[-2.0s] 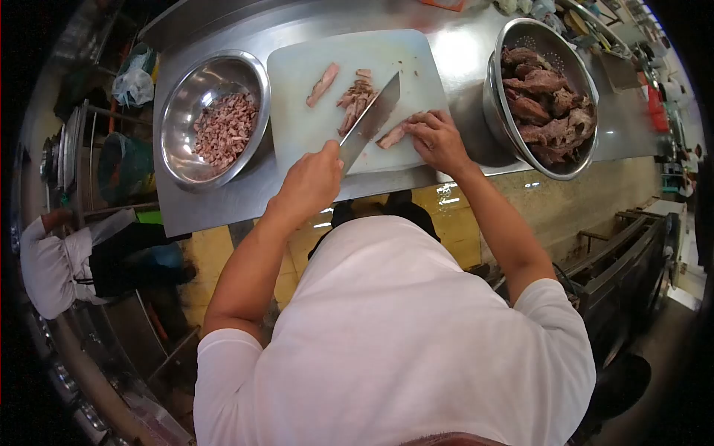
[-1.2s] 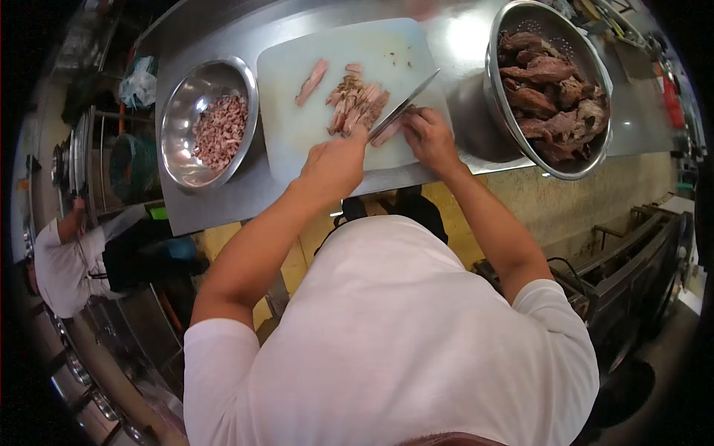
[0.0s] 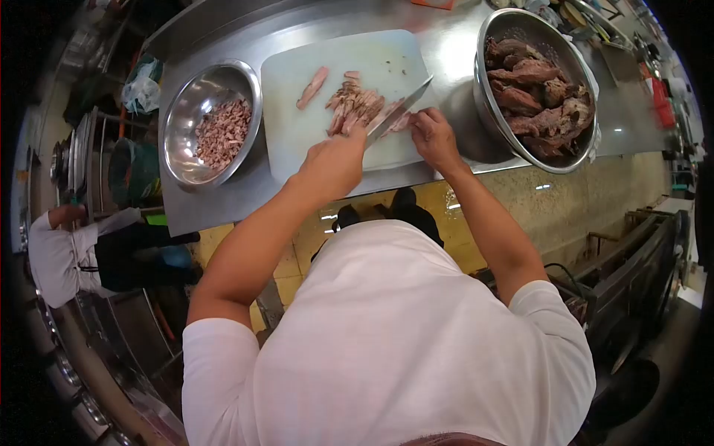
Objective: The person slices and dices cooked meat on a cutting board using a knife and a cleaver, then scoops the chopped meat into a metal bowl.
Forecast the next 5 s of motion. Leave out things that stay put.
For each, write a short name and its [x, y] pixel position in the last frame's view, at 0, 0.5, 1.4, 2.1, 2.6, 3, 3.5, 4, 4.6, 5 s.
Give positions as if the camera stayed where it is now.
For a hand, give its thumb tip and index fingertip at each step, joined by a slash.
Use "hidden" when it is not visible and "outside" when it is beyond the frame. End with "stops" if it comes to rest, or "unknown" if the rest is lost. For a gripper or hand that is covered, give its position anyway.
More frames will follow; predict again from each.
steel cleaver: [397, 111] [324, 95] [360, 136] [380, 123] [352, 102] [276, 122] [317, 98] [323, 96] [321, 89] [329, 85]
bunch of sliced meat strips: [356, 107] [356, 107] [356, 107] [356, 107] [369, 113] [348, 113] [351, 112] [351, 111] [344, 110] [344, 112]
strip of cooked meat: [397, 122] [372, 120] hidden hidden hidden hidden hidden hidden hidden hidden
strip of cooked meat: [312, 87] [312, 87] [378, 76] [384, 133] [380, 129] hidden hidden hidden hidden hidden
left hand: [348, 158]/[351, 146] [301, 139]/[293, 140] [339, 169]/[328, 171] [340, 175]/[334, 169] [325, 143]/[314, 143] [273, 167]/[265, 174] [309, 155]/[301, 152] [313, 157]/[305, 152] [298, 156]/[294, 150] [305, 148]/[301, 142]
right hand: [413, 127]/[411, 121] [382, 122]/[378, 115] [379, 79]/[377, 73] [398, 132]/[394, 123] [387, 143]/[380, 111] [355, 140]/[329, 94] [328, 113]/[340, 71] [336, 129]/[342, 91] [340, 100]/[339, 91] [341, 103]/[341, 91]

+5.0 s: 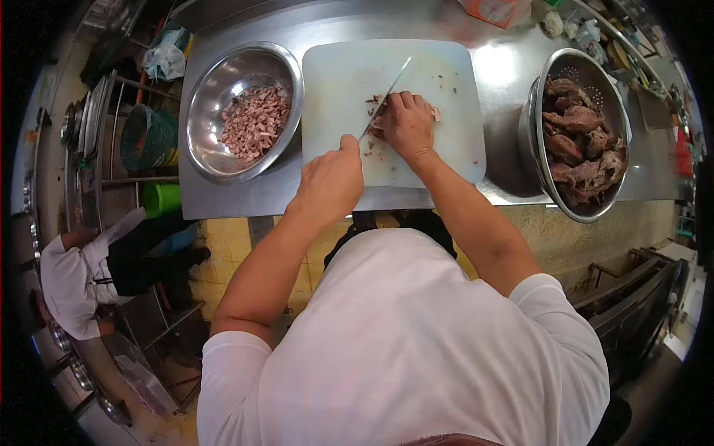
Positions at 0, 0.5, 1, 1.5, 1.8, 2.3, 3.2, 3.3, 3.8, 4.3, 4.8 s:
steel cleaver: [385, 98] [395, 84] [388, 99] [369, 102] [388, 107] [399, 88] [395, 97] [396, 93] [367, 102] [404, 89] [396, 108]
bunch of sliced meat strips: [386, 118] [388, 117] [387, 120] [393, 130] [388, 124] [389, 123] [391, 126] [388, 127] [398, 135] [394, 129] [396, 128]
left hand: [351, 162]/[346, 154] [358, 147]/[355, 138] [352, 166]/[346, 158] [340, 156]/[334, 151] [353, 170]/[349, 160] [364, 144]/[359, 138] [360, 156]/[357, 145] [367, 133]/[357, 131] [346, 150]/[334, 149] [367, 143]/[364, 134] [355, 163]/[353, 154]
right hand: [389, 113]/[390, 101] [390, 114]/[392, 102] [390, 113]/[393, 104] [399, 105]/[400, 97] [397, 108]/[398, 102] [395, 114]/[397, 104] [395, 112]/[398, 105] [395, 113]/[398, 105] [403, 104]/[404, 93] [399, 117]/[401, 107] [401, 115]/[403, 106]

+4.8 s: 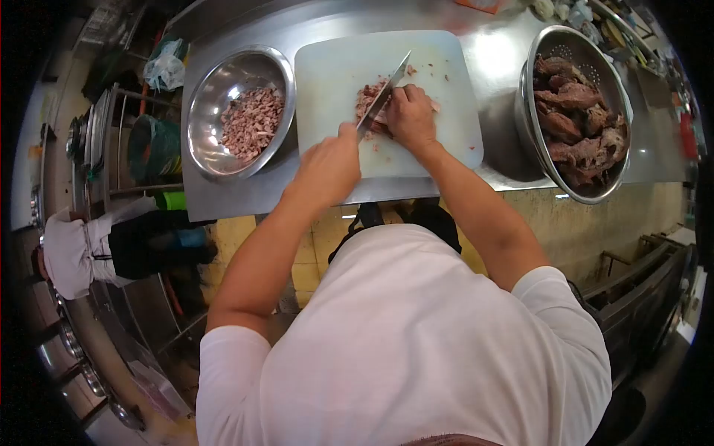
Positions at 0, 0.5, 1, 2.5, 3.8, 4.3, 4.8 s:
steel cleaver: [383, 96] [343, 90] [386, 98] [390, 90] [336, 105] [338, 110] [398, 97]
left hand: [345, 153]/[343, 144] [330, 132]/[318, 137] [344, 169]/[342, 156] [354, 144]/[351, 130] [320, 159]/[318, 153] [322, 159]/[315, 157] [362, 156]/[361, 147]
right hand: [392, 105]/[394, 96] [404, 65]/[403, 50] [395, 104]/[397, 95] [404, 106]/[405, 97] [388, 137]/[398, 96] [391, 137]/[393, 112] [398, 134]/[398, 118]

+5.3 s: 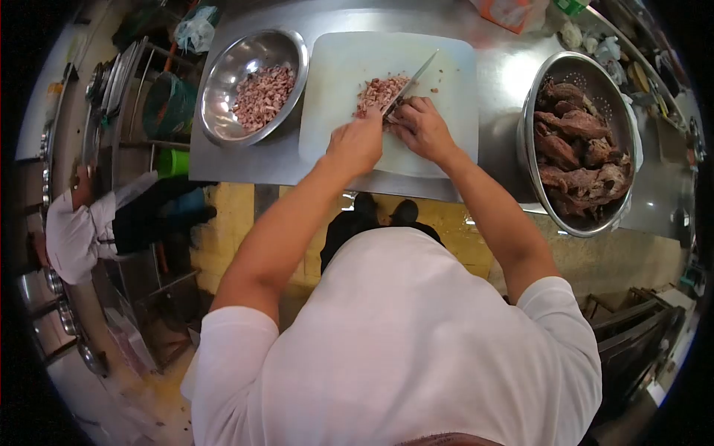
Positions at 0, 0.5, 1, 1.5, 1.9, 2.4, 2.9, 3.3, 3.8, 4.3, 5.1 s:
steel cleaver: [408, 86] [405, 88] [394, 87] [403, 94] [407, 95] [408, 96] [382, 92] [411, 104] [423, 87] [417, 100] [391, 76]
bunch of sliced meat strips: [397, 117] [399, 116] [396, 118] [401, 118] [404, 119] [400, 122] [405, 127] [407, 123] [410, 120] [409, 126] [417, 129]
left hand: [366, 139]/[366, 126] [362, 135]/[362, 121] [349, 142]/[350, 130] [357, 148]/[359, 136] [358, 149]/[362, 137] [364, 147]/[363, 136] [354, 139]/[345, 138] [368, 155]/[368, 145] [381, 130]/[381, 118] [362, 155]/[364, 143] [364, 119]/[355, 115]
right hand: [398, 128]/[399, 115] [400, 129]/[398, 117] [402, 129]/[401, 115] [404, 129]/[403, 116] [403, 129]/[406, 119] [402, 127]/[405, 119] [414, 109]/[420, 93] [406, 126]/[408, 118] [409, 125]/[410, 116] [411, 125]/[414, 118] [430, 86]/[436, 73]

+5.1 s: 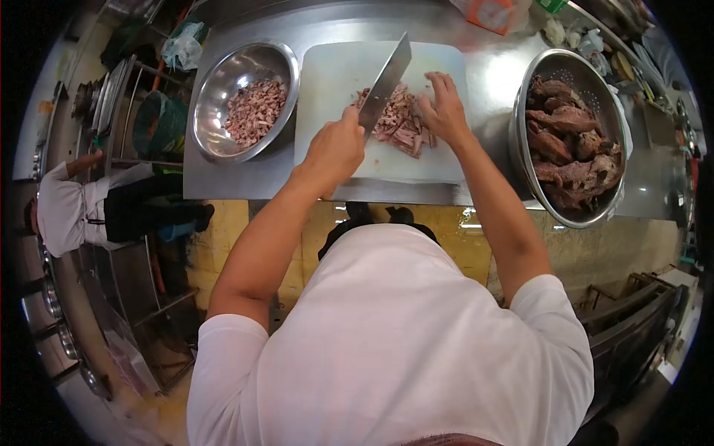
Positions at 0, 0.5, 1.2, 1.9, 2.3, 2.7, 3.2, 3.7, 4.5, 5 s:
steel cleaver: [384, 85] [416, 112] [414, 116] [427, 108] [421, 115] [413, 118] [420, 111] [424, 106] [432, 99] [435, 110]
left hand: [360, 129]/[350, 125] [369, 167]/[369, 159] [370, 172]/[368, 162] [378, 156]/[378, 146] [371, 167]/[373, 153] [378, 156]/[370, 151] [380, 157]/[373, 152] [377, 155]/[377, 145] [385, 147]/[385, 134] [394, 154]/[389, 146]
right hand: [422, 92]/[426, 79] [412, 138]/[412, 129] [414, 138]/[417, 132] [414, 147]/[414, 135] [416, 146]/[418, 136] [424, 153]/[426, 137] [413, 147]/[421, 124] [418, 140]/[415, 128] [423, 139]/[423, 131] [424, 141]/[424, 138]

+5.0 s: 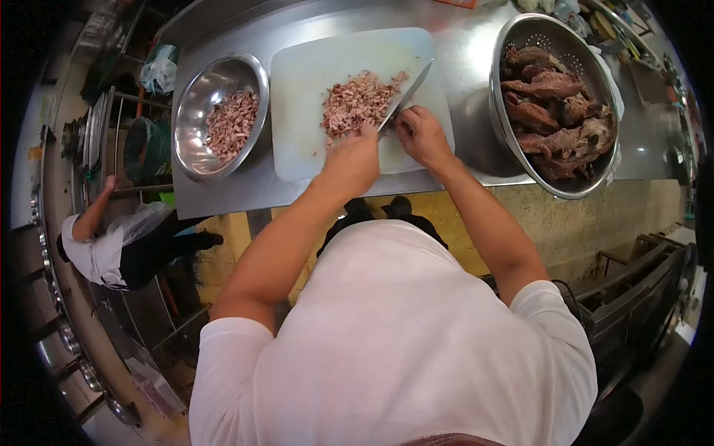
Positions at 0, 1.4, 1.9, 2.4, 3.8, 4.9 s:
steel cleaver: [405, 96] [412, 95] [416, 92] [423, 96] [414, 96] [428, 94]
left hand: [368, 147]/[362, 140] [371, 141]/[368, 133] [373, 137]/[370, 130] [381, 139]/[375, 133] [380, 130]/[371, 126] [398, 132]/[388, 128]
right hand: [400, 128]/[400, 125] [401, 133]/[400, 129] [406, 132]/[401, 128] [410, 133]/[405, 130] [419, 143]/[412, 135] [415, 135]/[415, 132]

